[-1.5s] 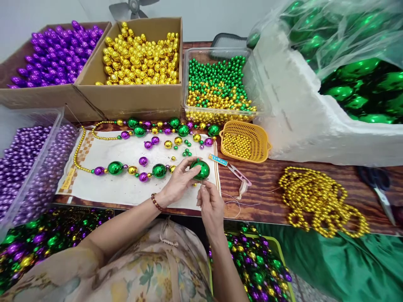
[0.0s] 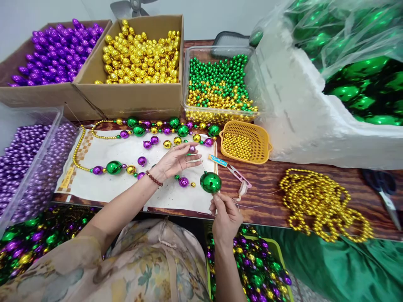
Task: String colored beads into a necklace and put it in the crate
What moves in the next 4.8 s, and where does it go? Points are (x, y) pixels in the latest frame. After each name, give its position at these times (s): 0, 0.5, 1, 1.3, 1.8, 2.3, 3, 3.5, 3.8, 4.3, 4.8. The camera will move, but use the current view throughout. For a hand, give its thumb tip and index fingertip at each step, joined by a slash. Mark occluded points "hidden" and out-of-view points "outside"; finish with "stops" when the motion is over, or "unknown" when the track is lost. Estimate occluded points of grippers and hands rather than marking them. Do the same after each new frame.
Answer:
large green bead: (210, 182) (205, 182) (198, 175) stops
small purple bead: (193, 149) (193, 153) (190, 174) stops
medium gold bead: (167, 144) (167, 144) (167, 144) (167, 144) (168, 144) (175, 143) (178, 138) (180, 141) (184, 145) (208, 164) (203, 171)
long beading needle: (213, 194) (204, 173) (193, 166) (200, 168) (213, 158) (196, 162) (188, 165) (189, 165) (190, 166) (207, 158) (201, 162)
left hand: (191, 146)/(196, 145) (194, 151)/(196, 149) (195, 153)/(198, 159) (200, 152)/(204, 160) (168, 147)/(169, 140) (172, 141)/(177, 139) (175, 134)/(177, 137) (178, 137)/(180, 137) (183, 143)/(184, 139) (187, 150)/(189, 147) (186, 153)/(186, 152)
right hand: (215, 195)/(212, 196) (212, 193)/(209, 195) (210, 185)/(208, 184) (202, 175)/(198, 171) (217, 168)/(212, 163) (202, 180)/(199, 178) (196, 186)/(191, 183) (195, 185)/(190, 182) (195, 183)/(190, 180) (207, 175)/(203, 175) (204, 181)/(200, 181)

